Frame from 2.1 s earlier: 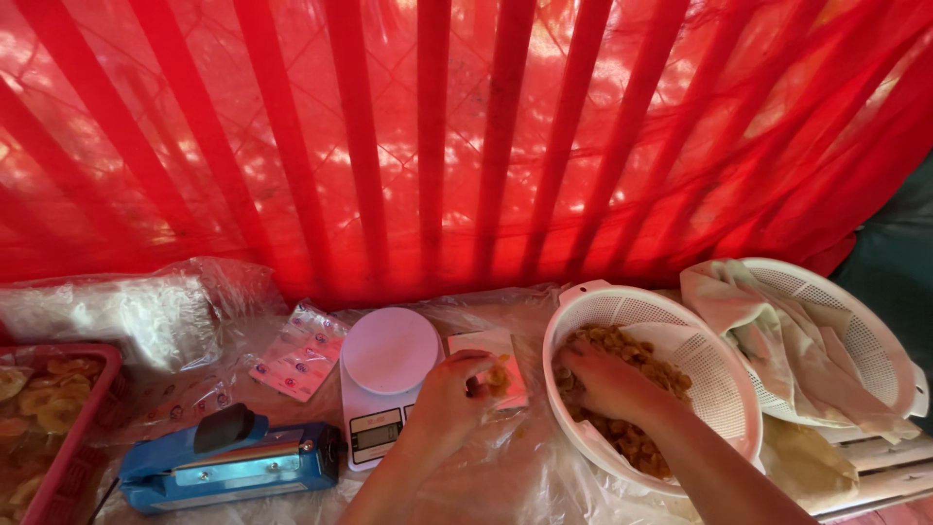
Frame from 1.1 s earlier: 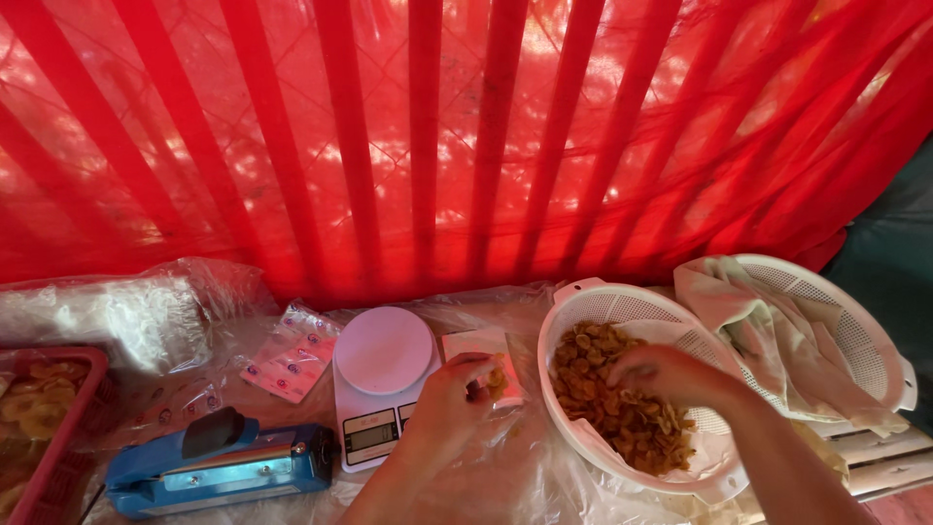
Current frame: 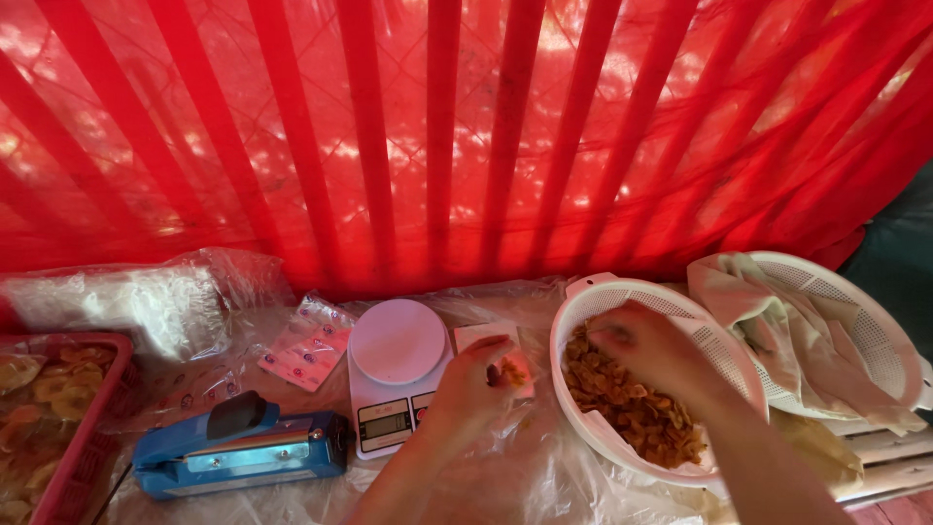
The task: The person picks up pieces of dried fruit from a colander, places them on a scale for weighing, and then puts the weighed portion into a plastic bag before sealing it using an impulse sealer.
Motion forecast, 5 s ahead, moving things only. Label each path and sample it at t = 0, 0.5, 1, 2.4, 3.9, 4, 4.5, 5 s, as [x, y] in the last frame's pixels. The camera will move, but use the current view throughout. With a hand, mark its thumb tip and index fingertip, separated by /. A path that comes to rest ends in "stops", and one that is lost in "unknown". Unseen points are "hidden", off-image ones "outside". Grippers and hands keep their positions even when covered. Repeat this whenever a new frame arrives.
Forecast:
left hand: [518, 394]/[511, 348] [501, 376]/[510, 339] [501, 377]/[503, 339] [518, 387]/[523, 348] [505, 380]/[502, 336] [504, 379]/[501, 337] [496, 375]/[497, 335] [497, 375]/[497, 333]
right hand: [592, 343]/[594, 333] [617, 394]/[624, 353] [601, 350]/[588, 337] [581, 328]/[573, 322] [627, 352]/[623, 348] [645, 343]/[655, 357] [633, 354]/[625, 349] [618, 379]/[611, 357]

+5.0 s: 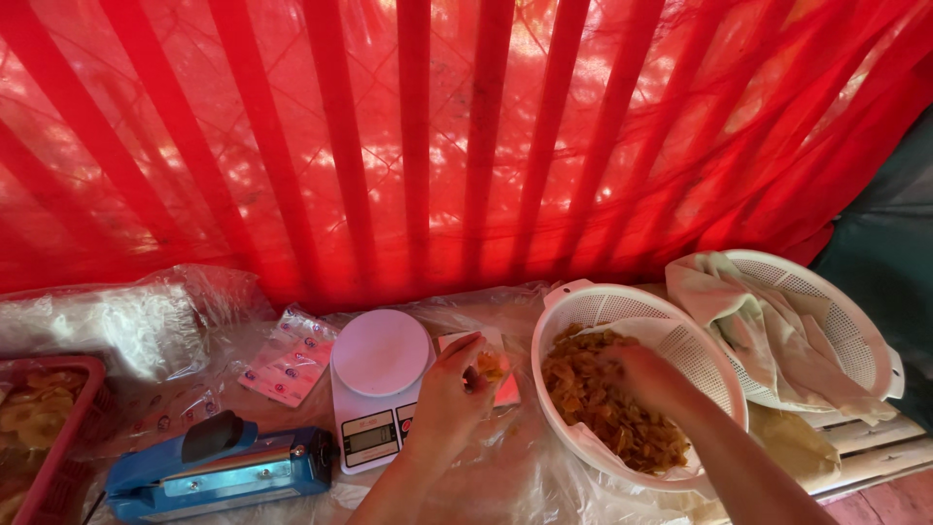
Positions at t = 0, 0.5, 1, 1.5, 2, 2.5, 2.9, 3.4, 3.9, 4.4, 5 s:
small clear plastic bag of dried fruit: [490, 366] [492, 369] [499, 375] [500, 373] [494, 371] [492, 363] [490, 365] [502, 376] [513, 383] [503, 372] [503, 369]
left hand: [483, 380]/[482, 338] [485, 381]/[483, 341] [489, 387]/[494, 347] [491, 386]/[494, 345] [492, 378]/[488, 335] [487, 377]/[486, 334] [482, 375]/[483, 334] [497, 382]/[499, 345] [508, 392]/[509, 353] [497, 381]/[497, 342] [496, 380]/[497, 340]
right hand: [605, 379]/[598, 358] [610, 400]/[613, 372] [574, 361]/[578, 355] [592, 337]/[595, 335] [578, 426]/[602, 367] [632, 338]/[619, 325] [635, 355]/[620, 342] [616, 406]/[618, 398] [547, 362]/[548, 355] [617, 457]/[628, 413] [654, 370]/[649, 374]

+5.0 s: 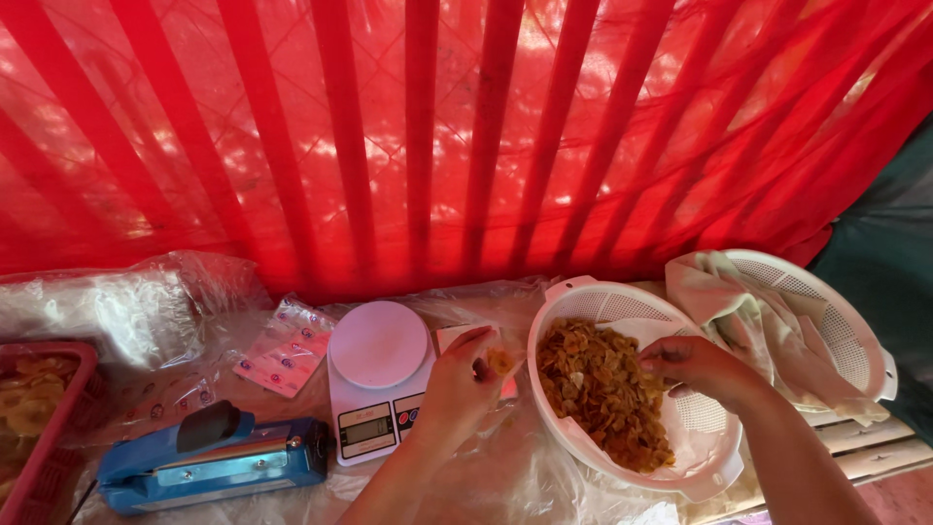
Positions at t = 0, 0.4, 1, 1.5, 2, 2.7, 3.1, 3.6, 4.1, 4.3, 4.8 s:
small clear plastic bag of dried fruit: [499, 362] [499, 369] [514, 376] [503, 377] [476, 369] [424, 371] [378, 341] [374, 347] [369, 351] [373, 350] [425, 405]
handful of dried fruit slices: hidden [635, 353] [540, 361] [505, 376] hidden hidden hidden hidden hidden hidden hidden
left hand: [491, 372]/[493, 333] [492, 376]/[496, 339] [518, 387]/[512, 350] [494, 385]/[502, 346] [438, 377]/[451, 363] [398, 359]/[417, 339] [364, 358]/[388, 339] [363, 385]/[389, 366] [362, 399]/[381, 374] [360, 397]/[379, 369] [384, 384]/[373, 373]
right hand: [647, 364]/[642, 368] [643, 360]/[624, 353] [544, 364]/[526, 349] [540, 375]/[516, 368] [506, 371]/[512, 368] [462, 356]/[464, 355] [432, 357]/[402, 348] [537, 318]/[532, 300] [466, 385]/[455, 366] [414, 393]/[393, 380] [452, 379]/[458, 375]

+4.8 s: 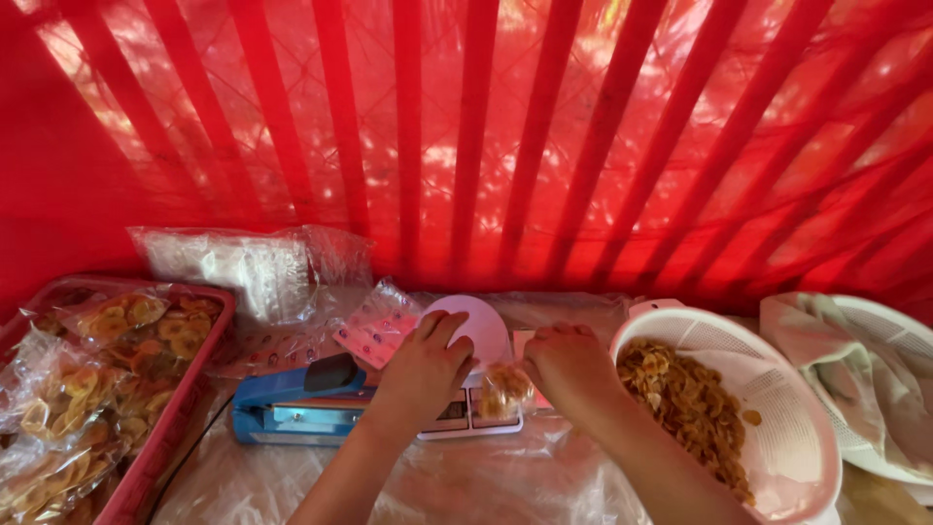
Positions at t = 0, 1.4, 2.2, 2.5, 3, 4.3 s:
small clear plastic bag of dried fruit: [506, 385] [519, 369] [520, 367] [515, 369] [522, 375] [549, 374]
left hand: [473, 358]/[464, 346] [488, 346]/[505, 353] [481, 342]/[494, 342] [476, 337]/[490, 337] [488, 345]/[501, 346] [519, 343]/[529, 350]
right hand: [533, 366]/[537, 363] [572, 348]/[559, 332] [574, 363]/[562, 359] [575, 351]/[562, 346] [549, 360]/[540, 347] [597, 351]/[578, 344]

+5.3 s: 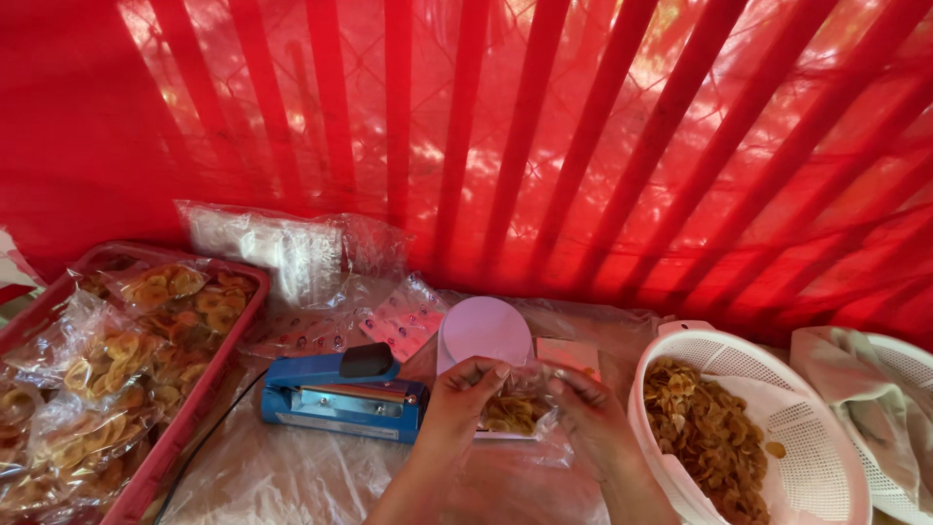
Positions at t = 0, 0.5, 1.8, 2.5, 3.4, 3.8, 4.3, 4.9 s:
small clear plastic bag of dried fruit: [520, 405] [407, 364] [338, 405] [345, 400] [341, 370] [347, 370] stops
left hand: [500, 369]/[508, 374] [327, 411]/[340, 401] [323, 406]/[309, 400] [352, 407]/[326, 389] [353, 410]/[311, 393] [350, 411]/[314, 397] stops
right hand: [556, 384]/[541, 366] [400, 365]/[400, 324] [389, 422]/[366, 404] [398, 418]/[378, 398] [387, 396]/[374, 377] [395, 397]/[381, 379] [408, 394]/[386, 383] [411, 392]/[386, 386]

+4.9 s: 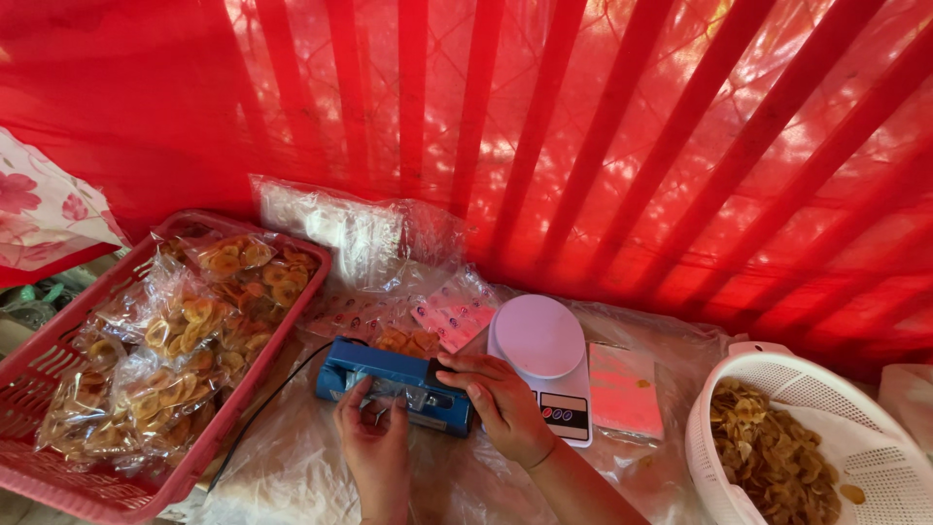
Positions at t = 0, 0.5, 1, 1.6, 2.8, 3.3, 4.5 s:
small clear plastic bag of dried fruit: [404, 353] [403, 348] [397, 376] [396, 381] [402, 348] stops
left hand: [401, 399]/[369, 376] [402, 399]/[368, 377] [403, 396]/[369, 373] [407, 397]/[374, 370] [407, 392]/[367, 376] [378, 382]/[388, 396] [385, 381]/[393, 393]
right hand: [468, 381]/[443, 372] [453, 394]/[440, 369] [455, 379]/[460, 320] [438, 401]/[427, 380] [449, 394]/[440, 369] [452, 390]/[443, 374] [449, 382]/[436, 361]

